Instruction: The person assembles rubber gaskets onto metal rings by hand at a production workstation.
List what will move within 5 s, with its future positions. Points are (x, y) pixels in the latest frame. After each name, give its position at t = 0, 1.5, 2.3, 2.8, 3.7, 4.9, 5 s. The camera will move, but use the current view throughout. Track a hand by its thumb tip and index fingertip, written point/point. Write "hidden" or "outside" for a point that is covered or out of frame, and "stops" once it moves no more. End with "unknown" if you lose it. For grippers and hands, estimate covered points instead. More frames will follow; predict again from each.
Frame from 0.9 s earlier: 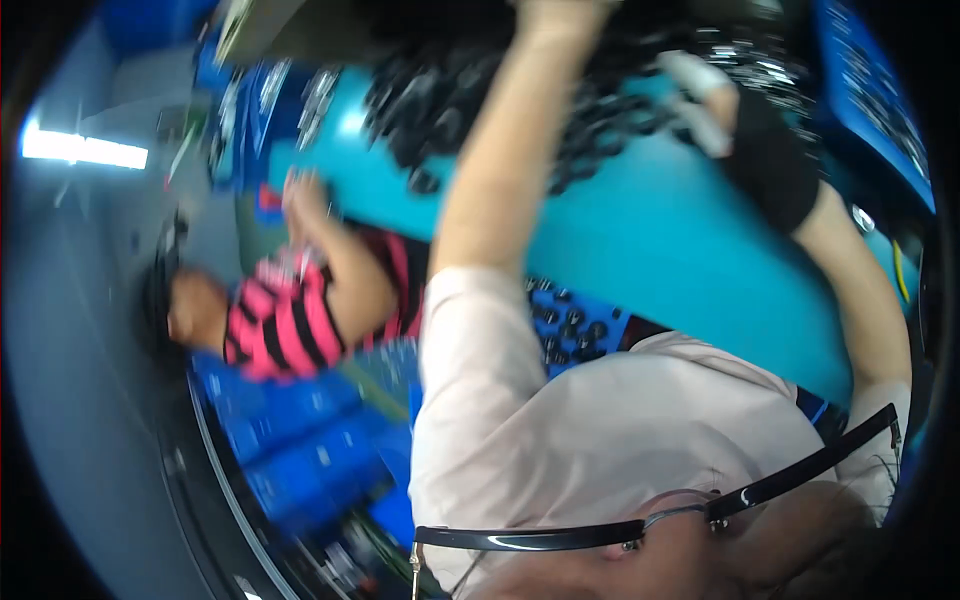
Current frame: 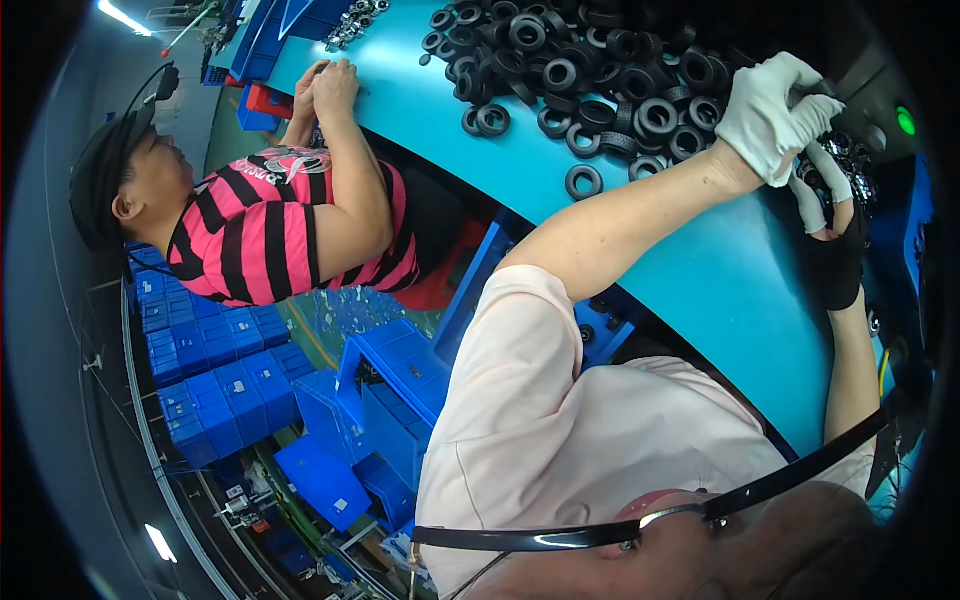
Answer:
left hand: (830, 111)/(816, 93) (805, 86)/(804, 85) (773, 57)/(801, 83) (771, 54)/(800, 88) (763, 52)/(777, 75) (786, 84)/(802, 122) (787, 86)/(802, 120)
right hand: (801, 188)/(811, 152) (831, 140)/(839, 105) (819, 134)/(831, 107) (817, 133)/(829, 109) (810, 132)/(827, 107) (801, 140)/(812, 114) (801, 141)/(814, 111)

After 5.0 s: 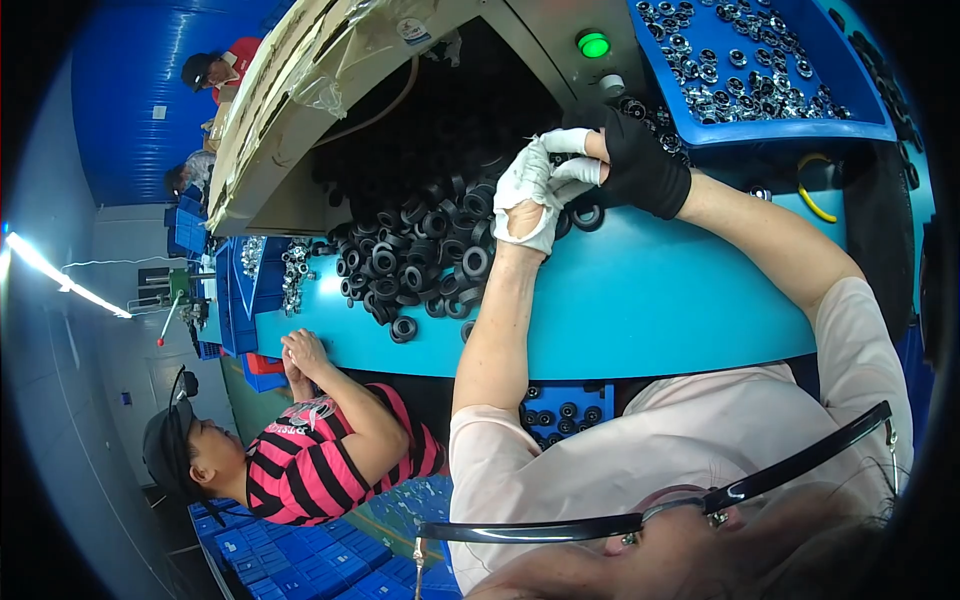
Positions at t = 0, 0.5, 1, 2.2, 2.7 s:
black rubber gasket: hidden (560, 161) (574, 154) (551, 158) (575, 245)
left hand: (527, 142)/(563, 144) (566, 164)/(552, 153) (550, 157)/(559, 147) (519, 143)/(541, 149) (534, 178)/(528, 164)
right hand: (564, 169)/(551, 139) (575, 174)/(573, 153) (565, 170)/(573, 147) (564, 175)/(542, 130) (590, 151)/(577, 135)

